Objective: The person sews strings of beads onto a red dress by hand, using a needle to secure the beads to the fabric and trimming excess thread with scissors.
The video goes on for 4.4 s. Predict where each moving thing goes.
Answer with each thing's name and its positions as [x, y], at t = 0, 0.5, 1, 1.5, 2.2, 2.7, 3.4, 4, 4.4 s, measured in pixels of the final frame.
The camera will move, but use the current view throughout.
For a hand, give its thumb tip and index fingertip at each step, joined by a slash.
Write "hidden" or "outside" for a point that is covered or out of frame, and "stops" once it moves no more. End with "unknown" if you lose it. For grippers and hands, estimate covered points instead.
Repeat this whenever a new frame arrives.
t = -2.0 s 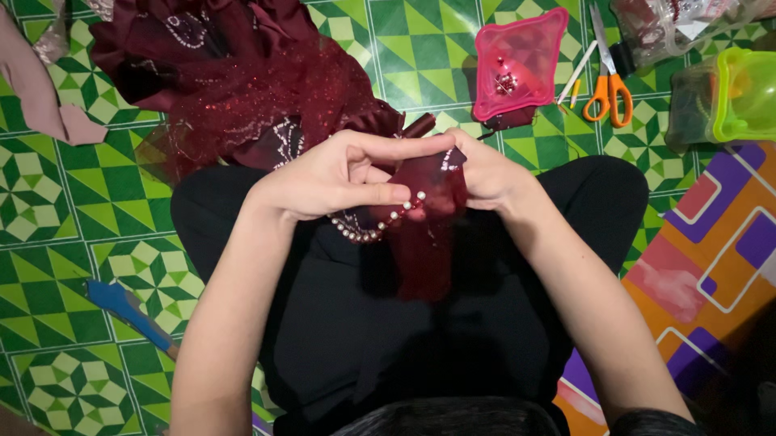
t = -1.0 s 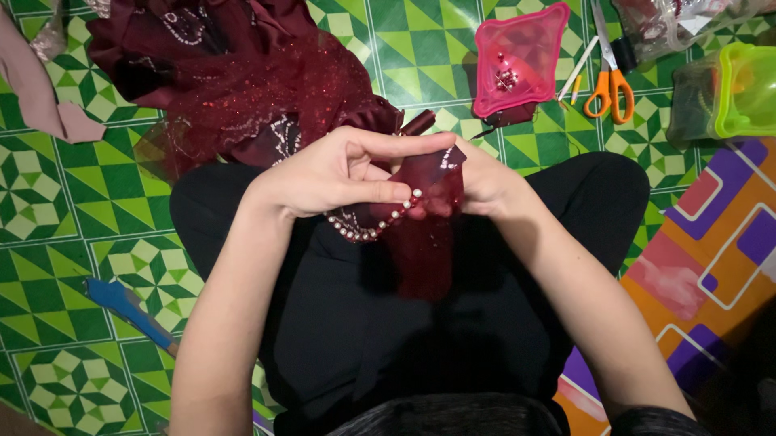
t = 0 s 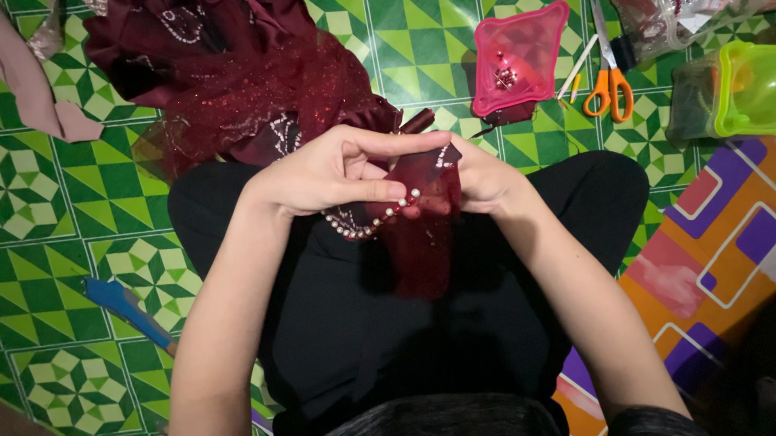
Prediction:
dark red beaded dress: [270, 102] [272, 102] [271, 102] [269, 99] [269, 91] [279, 87] [291, 80] [307, 73] [309, 78]
sewing needle with thread: hidden hidden hidden [441, 125] hidden hidden [526, 81] [517, 91] [518, 92]
left hand: [401, 196]/[439, 135] [401, 194]/[439, 132] [393, 185]/[428, 128] [389, 153]/[406, 90] [393, 147]/[408, 80] [420, 114]/[431, 70] [427, 120]/[438, 91] [430, 116]/[438, 84] [428, 119]/[431, 91]
right hand: [413, 184]/[399, 177] [410, 177]/[398, 177] [422, 177]/[398, 164] [450, 135]/[449, 117] [760, 67]/outside unknown

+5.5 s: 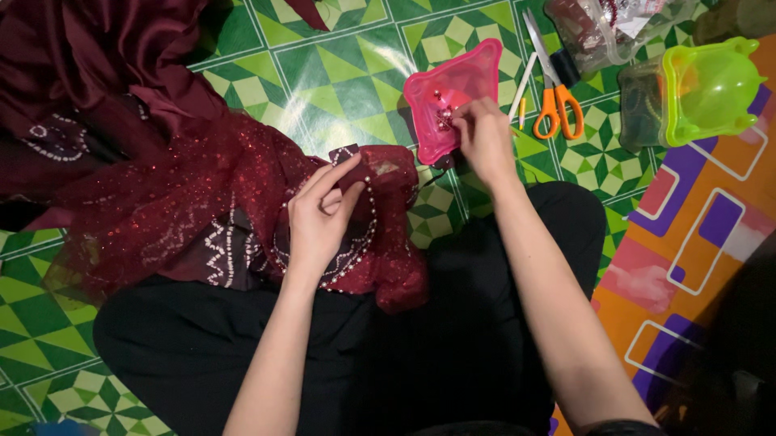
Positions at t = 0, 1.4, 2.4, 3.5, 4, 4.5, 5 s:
dark red beaded dress: [206, 178] [208, 178] [187, 173] [156, 212] [154, 214] stops
sewing needle with thread: [447, 117] [446, 122] [454, 98] [390, 237] stops
left hand: [359, 187]/[356, 156] [360, 190]/[357, 156] [365, 202]/[365, 160] [367, 266]/[377, 208] stops
right hand: [459, 121]/[461, 116] [458, 120]/[458, 115] [460, 106]/[460, 97] [425, 242]/[402, 237] stops

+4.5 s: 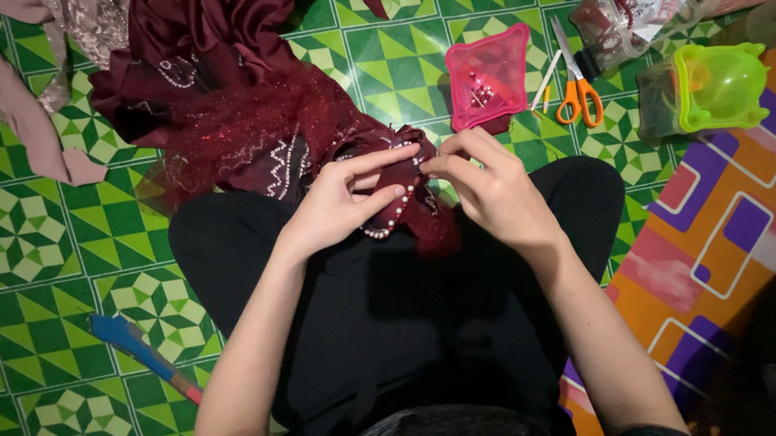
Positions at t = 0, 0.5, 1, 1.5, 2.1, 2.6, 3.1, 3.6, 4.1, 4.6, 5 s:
dark red beaded dress: [259, 120] [257, 120] [258, 118] [258, 118] [257, 115] [264, 116] [249, 119] [246, 120] [240, 120] [246, 119] [249, 122]
sewing needle with thread: [420, 168] [419, 169] [418, 164] [420, 158] hidden hidden hidden [427, 154] hidden hidden hidden
left hand: [399, 193]/[415, 148] [399, 193]/[414, 146] [401, 192]/[416, 145] [396, 180]/[406, 130] [396, 200]/[419, 153] [388, 220]/[430, 175] [385, 218]/[424, 171] [385, 215]/[424, 167] [381, 202]/[420, 149] [382, 199]/[419, 146] [410, 192]/[422, 151]
right hand: [451, 179]/[431, 164] [452, 177]/[430, 165] [442, 185]/[424, 161] [429, 169]/[428, 155] [441, 145]/[441, 126] [428, 200]/[409, 193] [426, 190]/[410, 174] [432, 148]/[431, 143] [561, 50]/[567, 59] [597, 28]/[595, 29] [602, 12]/[597, 10]

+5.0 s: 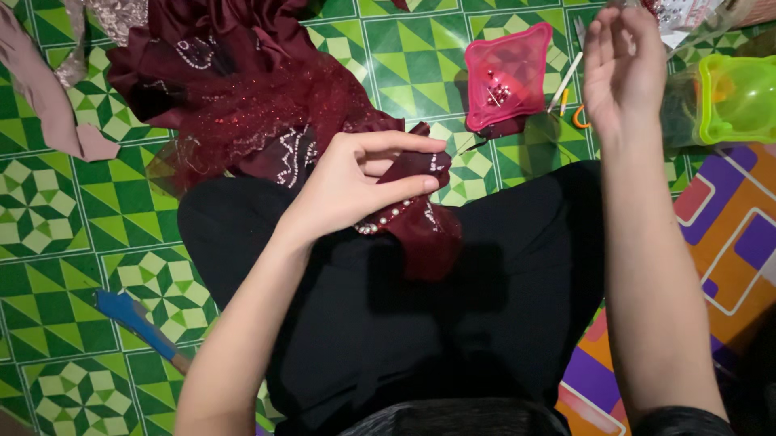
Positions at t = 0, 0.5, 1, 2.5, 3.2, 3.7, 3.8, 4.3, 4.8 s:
dark red beaded dress: [270, 109] [273, 104] [279, 94] [286, 101] [288, 103] [287, 102] [287, 101] [289, 100] [280, 100]
sewing needle with thread: hidden hidden hidden hidden hidden hidden hidden [433, 157] [539, 106]
left hand: [429, 187]/[442, 147] [428, 163]/[444, 135] [437, 180]/[457, 154] [418, 185]/[447, 150] [419, 192]/[447, 156] [419, 187]/[446, 150] [417, 182]/[443, 146] [418, 163]/[435, 119] [410, 156]/[418, 109]
right hand: [631, 13]/[627, 10] [608, 23]/[612, 21] [477, 98]/[473, 90] [445, 177]/[429, 174] [441, 176]/[427, 176] [438, 182]/[423, 173] [439, 173]/[426, 162] [452, 160]/[446, 149] [582, 120]/[590, 122]

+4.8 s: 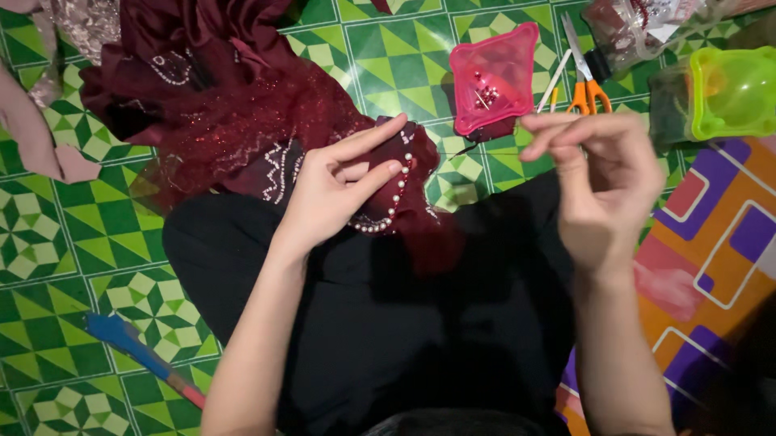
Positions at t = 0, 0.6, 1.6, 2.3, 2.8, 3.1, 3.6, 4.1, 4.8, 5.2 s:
dark red beaded dress: [256, 117] [254, 118] [272, 114] [281, 115] stops
sewing needle with thread: [521, 120] hidden [493, 106] [499, 114] [498, 115] [492, 112] [499, 116] [497, 115] [497, 114] [489, 112]
left hand: [393, 169]/[400, 121] [387, 161]/[393, 115] [425, 154]/[431, 131] [423, 148]/[426, 120] stops
right hand: [565, 134]/[572, 137] [765, 165]/[765, 163] [506, 109]/[506, 103] [507, 118]/[506, 111] [508, 120]/[506, 114] [509, 121]/[501, 113] [516, 119]/[509, 112] [516, 122]/[507, 114] [512, 118]/[507, 111] [503, 118]/[499, 111]

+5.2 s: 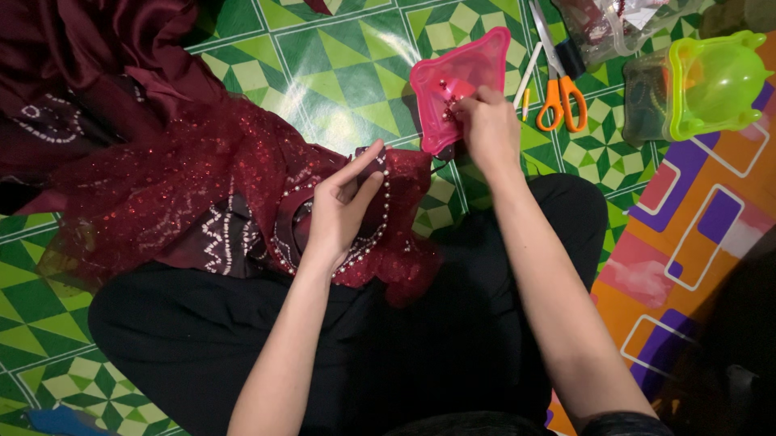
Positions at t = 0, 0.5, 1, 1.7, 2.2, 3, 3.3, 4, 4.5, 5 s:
dark red beaded dress: [199, 163] [199, 162] [200, 163] [197, 163] [147, 157] [143, 183] [139, 189] [131, 190] [124, 182] [124, 191]
sewing needle with thread: [450, 109] [457, 108] [457, 107] [447, 105] [457, 110] [416, 222] [412, 226] [388, 226] [380, 224] [399, 215]
left hand: [381, 180]/[380, 142] [382, 179]/[380, 141] [381, 180]/[379, 142] [382, 180]/[380, 142] [379, 188]/[382, 144] [389, 240]/[397, 191] [389, 241]/[397, 192] [378, 238]/[388, 190] [375, 239]/[382, 188] [373, 243]/[386, 196]
right hand: [466, 116]/[460, 108] [471, 111]/[467, 103] [472, 110]/[468, 101] [463, 110]/[458, 103] [463, 131]/[459, 112] [433, 230]/[428, 218] [436, 236]/[425, 227] [403, 211]/[420, 217] [394, 214]/[403, 214] [411, 223]/[413, 219]

